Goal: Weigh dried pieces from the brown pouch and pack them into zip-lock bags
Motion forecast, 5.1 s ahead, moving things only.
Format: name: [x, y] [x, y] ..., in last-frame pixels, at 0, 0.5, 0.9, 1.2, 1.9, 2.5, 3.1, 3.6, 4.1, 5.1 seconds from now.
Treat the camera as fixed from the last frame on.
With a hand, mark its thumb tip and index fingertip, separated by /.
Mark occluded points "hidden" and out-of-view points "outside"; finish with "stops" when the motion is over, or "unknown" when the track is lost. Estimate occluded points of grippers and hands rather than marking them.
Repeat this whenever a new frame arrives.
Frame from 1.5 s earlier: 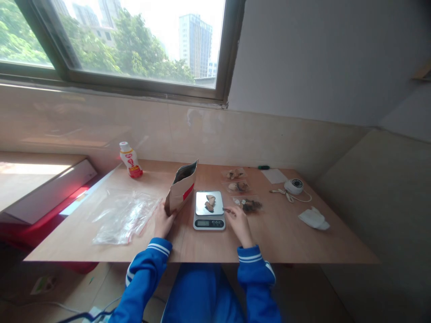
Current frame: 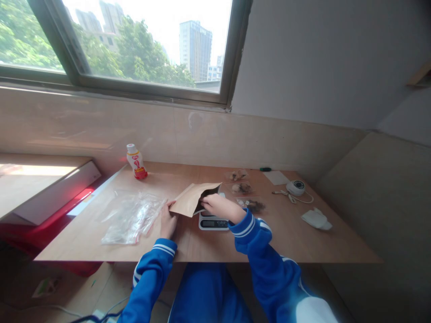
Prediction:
brown paper pouch: [193, 198] [195, 205] [193, 203] [190, 199] [187, 190] [187, 190] [189, 196] [195, 202] [191, 201] [188, 189]

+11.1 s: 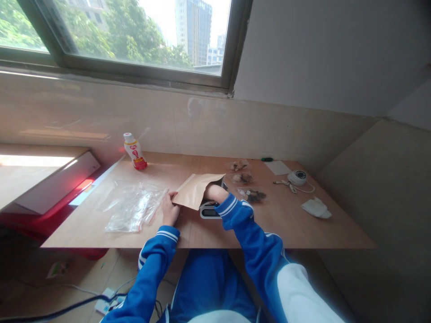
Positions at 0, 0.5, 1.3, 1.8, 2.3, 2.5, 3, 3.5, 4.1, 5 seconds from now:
brown paper pouch: [194, 190] [189, 179] [185, 178] stops
clear zip-lock bag: hidden hidden hidden hidden hidden [135, 212] [182, 204] [180, 217] [195, 221] [204, 206]
black dried piece: hidden [213, 173] [224, 187] stops
left hand: [179, 203]/[177, 194] [180, 201]/[176, 193] [177, 200]/[169, 193] [178, 199]/[167, 192] [152, 210]/[146, 200] [147, 214]/[143, 211] [173, 226]/[168, 220] [190, 235]/[186, 227] [196, 237]/[193, 227] [198, 209]/[197, 204]

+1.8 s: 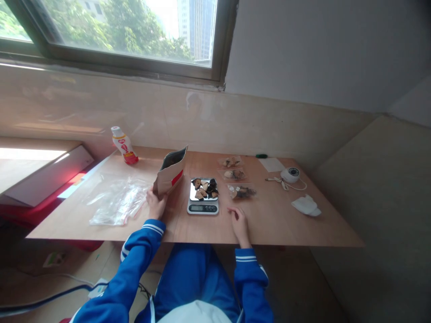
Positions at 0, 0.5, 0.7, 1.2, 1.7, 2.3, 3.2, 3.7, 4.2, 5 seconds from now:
clear zip-lock bag: hidden hidden [120, 207] [165, 199] [160, 212] [176, 216] [189, 201] [188, 204] stops
left hand: [166, 194]/[155, 187] [137, 205]/[132, 195] [133, 208]/[130, 205] [154, 220]/[149, 215] [172, 229]/[168, 222] [177, 231]/[172, 221] [182, 205]/[181, 200] [181, 203]/[179, 198] stops
right hand: [234, 212]/[228, 210] [234, 213]/[228, 212] [234, 213]/[228, 212] [199, 215]/[196, 208] [166, 232]/[164, 221] [176, 222]/[178, 225] [211, 196]/[210, 186] [210, 189]/[211, 186] [204, 189]/[206, 184] [204, 193]/[204, 195]

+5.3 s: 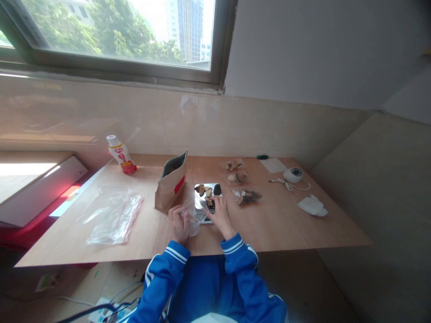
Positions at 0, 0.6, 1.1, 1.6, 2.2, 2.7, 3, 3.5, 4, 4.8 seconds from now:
bunch of tan and dark dried pieces: [210, 203] [212, 198] [199, 210] [200, 213] [204, 218] [198, 218] stops
left hand: [185, 212]/[184, 210] [184, 211]/[185, 211] [185, 211]/[186, 210] [185, 211]/[187, 211] [194, 210]/[194, 213] [185, 210]/[189, 211] [181, 211]/[186, 210] stops
right hand: [203, 206]/[209, 200] [212, 202]/[213, 197] [203, 213]/[197, 206] [204, 215]/[198, 209] [204, 224]/[198, 216] [207, 204]/[203, 199] [209, 196]/[205, 189] [210, 199]/[206, 194] [202, 197]/[197, 195] [207, 194]/[205, 192]

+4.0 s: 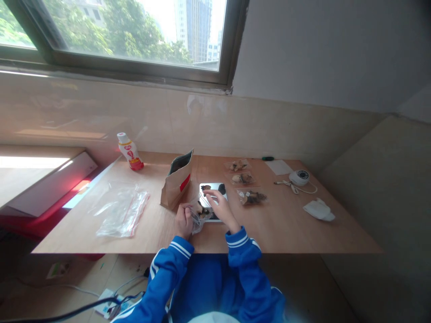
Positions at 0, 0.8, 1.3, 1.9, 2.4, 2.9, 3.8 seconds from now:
few brown dried pieces: [207, 190] [206, 193] [207, 185] [204, 202] [205, 203] [204, 204] [207, 205]
right hand: [207, 195]/[203, 193] [212, 193]/[210, 190] [214, 190]/[213, 189] [209, 204]/[207, 205] [206, 209]/[204, 207] [206, 208]/[204, 209] [224, 193]/[222, 188]

